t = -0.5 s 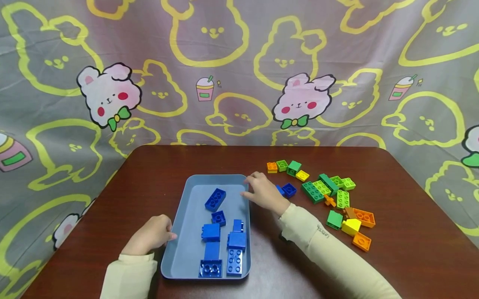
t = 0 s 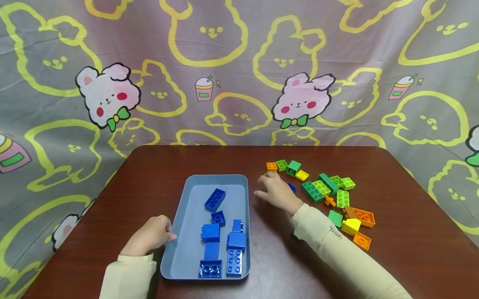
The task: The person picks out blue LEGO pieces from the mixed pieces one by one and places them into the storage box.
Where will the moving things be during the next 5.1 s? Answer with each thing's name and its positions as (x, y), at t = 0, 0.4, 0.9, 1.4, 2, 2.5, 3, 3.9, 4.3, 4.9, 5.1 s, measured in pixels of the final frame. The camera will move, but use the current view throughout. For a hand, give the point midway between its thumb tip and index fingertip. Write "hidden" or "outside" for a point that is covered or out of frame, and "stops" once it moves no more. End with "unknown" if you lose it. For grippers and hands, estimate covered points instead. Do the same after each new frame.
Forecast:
tall blue square brick: (274, 194) (272, 194) (273, 195) (273, 195) (273, 194) (269, 190) (265, 190) (252, 192) (238, 198) (233, 208) (234, 210)
right hand: (256, 189) (265, 192) (271, 195) (271, 195) (271, 192) (268, 189) (265, 189) (249, 191) (236, 198) (229, 208) (230, 210)

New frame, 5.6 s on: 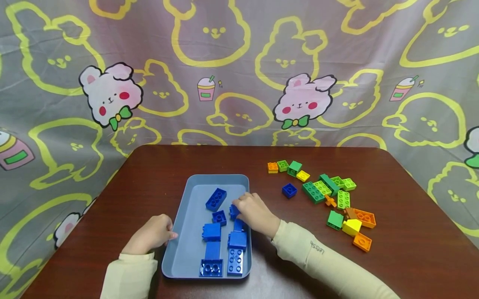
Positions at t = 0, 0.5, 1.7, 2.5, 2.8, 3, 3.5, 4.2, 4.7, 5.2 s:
small dark blue square brick: (289, 190) (289, 190) (289, 191) (288, 191) (287, 192) (286, 191) (277, 187) (265, 184) (249, 186) (241, 190)
right hand: (232, 212) (233, 212) (288, 190) (285, 192) (285, 193) (283, 192) (275, 189) (262, 186) (247, 188) (238, 193)

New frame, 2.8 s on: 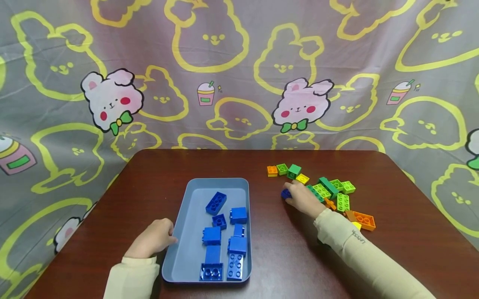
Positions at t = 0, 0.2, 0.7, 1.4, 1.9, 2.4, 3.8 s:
small dark blue square brick: (287, 194) (285, 194) (277, 190) (265, 187) (249, 189) (241, 193) hidden
right hand: (284, 195) (282, 195) (275, 191) (261, 189) (246, 191) (237, 196) unknown

